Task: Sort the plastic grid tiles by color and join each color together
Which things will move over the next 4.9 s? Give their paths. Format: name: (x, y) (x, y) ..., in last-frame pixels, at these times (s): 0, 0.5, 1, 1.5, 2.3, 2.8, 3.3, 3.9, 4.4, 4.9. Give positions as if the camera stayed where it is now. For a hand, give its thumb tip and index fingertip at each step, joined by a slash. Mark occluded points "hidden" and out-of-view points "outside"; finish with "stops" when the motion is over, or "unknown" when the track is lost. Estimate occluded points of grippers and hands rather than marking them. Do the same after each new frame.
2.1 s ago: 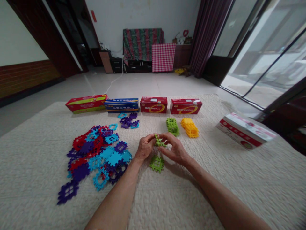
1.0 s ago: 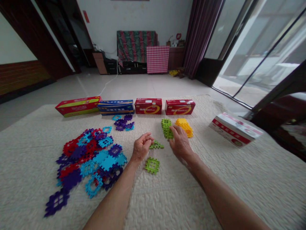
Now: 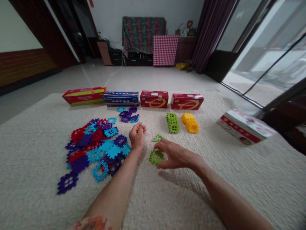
green square frame tile: (156, 157) (165, 147) (171, 145) (174, 128) (174, 127) (174, 127) hidden hidden hidden hidden
green triangular tile: (158, 138) (161, 138) (159, 136) (158, 134) (156, 133) (158, 136) (173, 131) (175, 135) stops
left hand: (142, 127)/(142, 124) (157, 137)/(161, 132) (155, 139)/(162, 134) (158, 137)/(161, 131) (153, 135)/(158, 126) (158, 140)/(159, 124) (160, 139)/(160, 127) (158, 137)/(159, 128) (147, 133)/(152, 128) (130, 129)/(135, 125)
right hand: (160, 164)/(155, 151) (170, 147)/(170, 152) (175, 150)/(167, 141) (175, 135)/(172, 124) (163, 141)/(159, 133) (163, 139)/(162, 137) (178, 131)/(176, 129) (178, 128)/(176, 127) (157, 146)/(153, 146) (150, 135)/(146, 134)

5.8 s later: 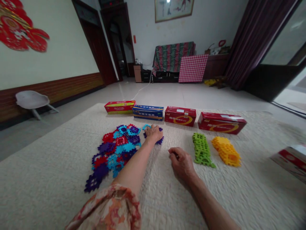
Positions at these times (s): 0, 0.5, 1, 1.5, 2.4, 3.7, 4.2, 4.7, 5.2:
small bunch of purple and blue tiles: (154, 134) (150, 146) (150, 148) (150, 148) (150, 148) (150, 148) hidden hidden hidden
large heap of red, blue and purple tiles: (115, 150) (115, 150) (122, 153) (122, 154) (130, 154) (127, 160) stops
light blue grid tile: hidden hidden hidden hidden hidden (130, 129) (157, 143) (156, 151) (158, 157)
left hand: (160, 132)/(158, 129) (151, 134)/(149, 135) (124, 125)/(120, 126) (126, 126)/(125, 131) (123, 132)/(126, 130) (127, 128)/(127, 130) (148, 143)/(152, 140) (134, 134)/(136, 128) (134, 138)/(138, 133)
right hand: (173, 154)/(169, 153) (172, 153)/(168, 152) (172, 153)/(169, 153) (172, 153)/(169, 152) (172, 153)/(168, 152) (169, 154)/(165, 152) (172, 153)/(167, 149) (160, 162)/(154, 149) (160, 164)/(155, 158)

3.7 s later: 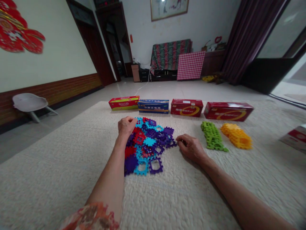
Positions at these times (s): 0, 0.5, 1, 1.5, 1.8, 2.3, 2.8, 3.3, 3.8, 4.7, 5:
light blue grid tile: (139, 121) (167, 133) (169, 140) (171, 145) (171, 146) (171, 147) (169, 149) (167, 151) (174, 132) (178, 134) (178, 134)
light blue grid tile: hidden hidden hidden hidden hidden (155, 127) (148, 125) (155, 128) (156, 130) (165, 130) (166, 133)
left hand: (136, 120)/(136, 123) (159, 133)/(162, 130) (142, 127)/(144, 121) (142, 131)/(146, 125) (144, 129)/(147, 124) (149, 131)/(152, 127) (145, 128)/(146, 128) (151, 130)/(153, 129) (151, 133)/(154, 132) (159, 128)/(160, 133) (161, 129)/(161, 133)
right hand: (180, 142)/(176, 141) (184, 141)/(179, 138) (173, 150)/(166, 138) (173, 152)/(168, 146) (171, 152)/(169, 147) (171, 153)/(168, 144) (168, 154)/(164, 149) (170, 157)/(163, 148) (172, 136)/(172, 129) (176, 139)/(174, 126) (171, 142)/(165, 128)

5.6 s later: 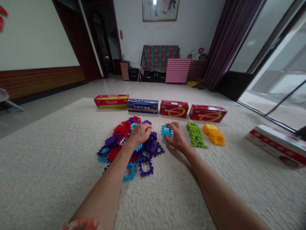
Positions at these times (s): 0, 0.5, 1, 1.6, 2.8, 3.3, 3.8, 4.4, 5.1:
large heap of red, blue and purple tiles: (129, 146) (129, 146) (124, 146) (123, 144) (119, 145) stops
light blue grid tile: (167, 133) (167, 134) (166, 137) (166, 137) (166, 137) (174, 125) (171, 126) (173, 127) (176, 127)
light blue grid tile: (166, 130) (167, 132) (168, 131) (166, 135) (166, 136) (174, 124) (171, 125) (173, 125) (176, 126)
left hand: (150, 130)/(153, 129) (161, 153)/(162, 147) (153, 148)/(157, 146) (150, 163)/(153, 155) (154, 130)/(156, 125) (154, 129)/(156, 124) (154, 126)/(157, 122) (140, 121)/(142, 116) (131, 127)/(132, 124)
right hand: (167, 136)/(165, 126) (167, 137)/(165, 129) (167, 136)/(166, 128) (168, 141)/(163, 130) (169, 142)/(162, 133) (176, 129)/(172, 120) (173, 131)/(168, 122) (166, 127)/(160, 120) (135, 120)/(140, 118)

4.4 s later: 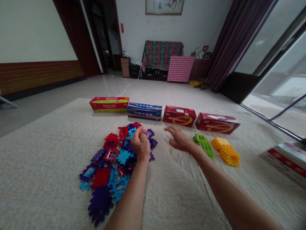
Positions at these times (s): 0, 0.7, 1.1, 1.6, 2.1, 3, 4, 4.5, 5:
light blue square frame tile: hidden (133, 133) (135, 132) (135, 130) (135, 129) (155, 138) (171, 161) stops
light blue grid tile: hidden hidden hidden hidden (132, 128) (148, 129) (160, 148) stops
left hand: (141, 134)/(143, 127) (131, 139)/(132, 134) (130, 138)/(132, 133) (130, 138)/(134, 134) (126, 136)/(129, 131) (128, 133)/(131, 129) (158, 153)/(161, 149) stops
right hand: (171, 140)/(164, 130) (135, 129)/(141, 126) (136, 130)/(137, 124) (134, 131)/(134, 125) (133, 129)/(132, 126) (151, 132)/(151, 127) (172, 169)/(170, 154) (175, 167)/(171, 155) (175, 168)/(170, 153)

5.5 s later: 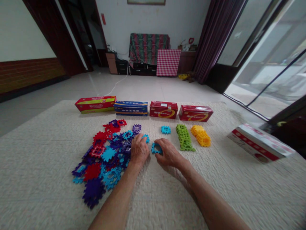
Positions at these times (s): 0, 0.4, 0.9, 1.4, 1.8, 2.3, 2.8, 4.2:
light blue square frame tile: (156, 148) (164, 128) stops
light blue grid tile: (146, 139) (146, 138) (146, 138) (144, 139) (155, 143) (156, 144) (165, 128) (164, 128)
left hand: (143, 143)/(148, 139) (142, 139)/(147, 137) (141, 139)/(145, 136) (138, 137)/(142, 133) (140, 139)/(145, 135) (143, 140)/(147, 137) stops
right hand: (159, 154)/(153, 144) (165, 133)/(160, 124) (167, 132)/(162, 123) (148, 143)/(143, 139) (160, 143)/(156, 137) (159, 148)/(152, 142) (167, 131)/(163, 124) (168, 133)/(160, 122)

